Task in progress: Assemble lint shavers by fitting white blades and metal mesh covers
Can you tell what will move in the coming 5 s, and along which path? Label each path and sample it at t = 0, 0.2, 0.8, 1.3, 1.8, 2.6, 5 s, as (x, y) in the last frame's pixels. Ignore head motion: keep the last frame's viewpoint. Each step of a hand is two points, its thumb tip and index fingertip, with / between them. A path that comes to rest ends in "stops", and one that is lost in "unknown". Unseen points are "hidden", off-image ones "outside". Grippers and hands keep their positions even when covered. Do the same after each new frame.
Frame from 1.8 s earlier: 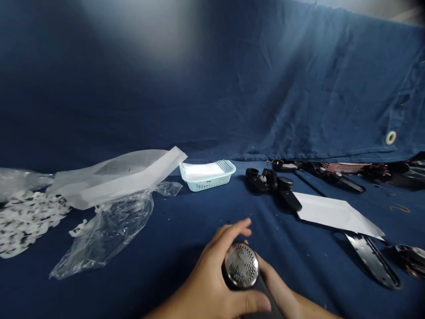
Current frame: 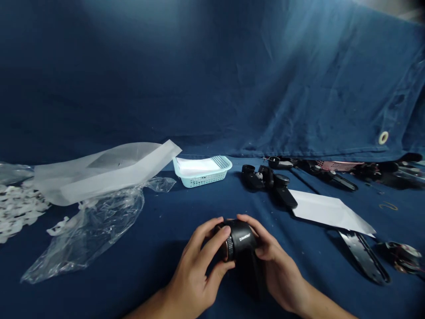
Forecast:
black lint shaver with metal mesh cover: (244, 249) (245, 247) (240, 240) (242, 244) (243, 245) (240, 241) (239, 241)
left hand: (223, 258)/(228, 230) (224, 254)/(226, 225) (219, 240)/(220, 214) (220, 247)/(222, 218) (221, 249)/(224, 221) (221, 242)/(219, 215) (220, 237)/(218, 218)
right hand: (257, 251)/(240, 219) (255, 249)/(239, 215) (252, 252)/(236, 212) (257, 260)/(238, 215) (256, 257)/(238, 215) (245, 231)/(234, 210) unknown

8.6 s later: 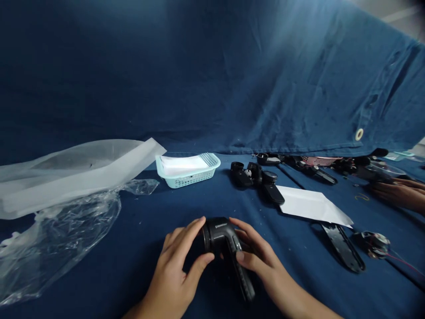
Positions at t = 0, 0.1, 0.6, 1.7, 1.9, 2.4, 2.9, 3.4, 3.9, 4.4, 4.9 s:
black lint shaver with metal mesh cover: (230, 248) (231, 251) (231, 262) stops
left hand: (203, 250)/(204, 221) (205, 254)/(205, 224) (209, 275)/(210, 238) (211, 269)/(211, 233) (212, 263)/(212, 229) (211, 262)/(212, 229) (210, 264)/(211, 231) (209, 264)/(210, 230) (208, 263)/(209, 232) (209, 265)/(210, 231) (210, 266)/(210, 232)
right hand: (236, 253)/(229, 221) (237, 252)/(229, 224) (244, 257)/(227, 235) (243, 255)/(220, 238) (241, 252)/(220, 239) (242, 256)/(220, 237) (243, 256)/(219, 237) (243, 259)/(219, 239) (243, 257)/(221, 240) (242, 256)/(218, 236) (242, 257)/(220, 237)

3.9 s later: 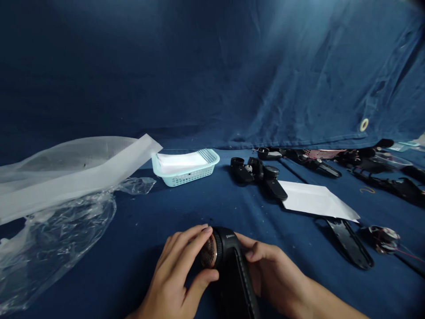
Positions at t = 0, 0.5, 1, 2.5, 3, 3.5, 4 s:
black lint shaver with metal mesh cover: (231, 263) (231, 264) (230, 265) (231, 251) (233, 257) (236, 258) (238, 260)
left hand: (208, 267)/(208, 233) (210, 269)/(209, 233) (210, 270)/(210, 234) (202, 253)/(205, 224) (203, 264)/(204, 236) (208, 267)/(206, 238) (206, 270)/(209, 244)
right hand: (246, 259)/(222, 242) (245, 258)/(219, 237) (245, 260)/(221, 238) (250, 262)/(229, 227) (254, 273)/(233, 229) (254, 266)/(234, 228) (250, 265)/(233, 229)

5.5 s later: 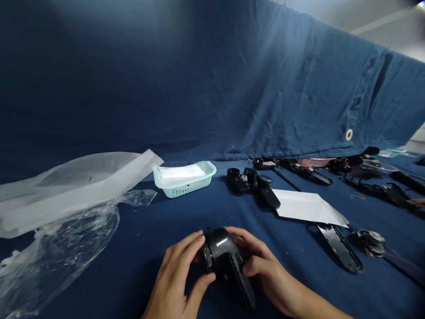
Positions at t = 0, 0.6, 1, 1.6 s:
left hand: (202, 269)/(203, 241) (201, 274)/(205, 251) (199, 273)/(205, 251) (206, 267)/(207, 231)
right hand: (248, 272)/(228, 232) (251, 283)/(236, 236) (249, 283)/(237, 237) (234, 244)/(225, 236)

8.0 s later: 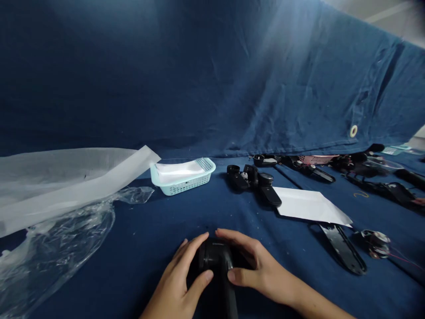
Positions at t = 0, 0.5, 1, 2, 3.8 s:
black lint shaver with metal mesh cover: (219, 270) (223, 269) (225, 274) (226, 278) (230, 275)
left hand: (203, 267)/(207, 237) (200, 274)/(202, 250) (197, 278)/(203, 260) unknown
right hand: (228, 281)/(220, 233) (240, 300)/(225, 236) (245, 307)/(229, 240) (246, 309)/(232, 243) (246, 264)/(222, 259)

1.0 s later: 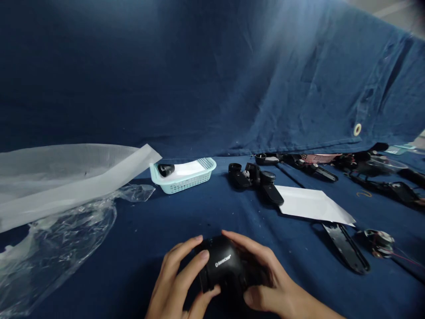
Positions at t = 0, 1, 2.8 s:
right hand: (248, 305)/(232, 238) (249, 307)/(235, 241) (249, 262)/(224, 257)

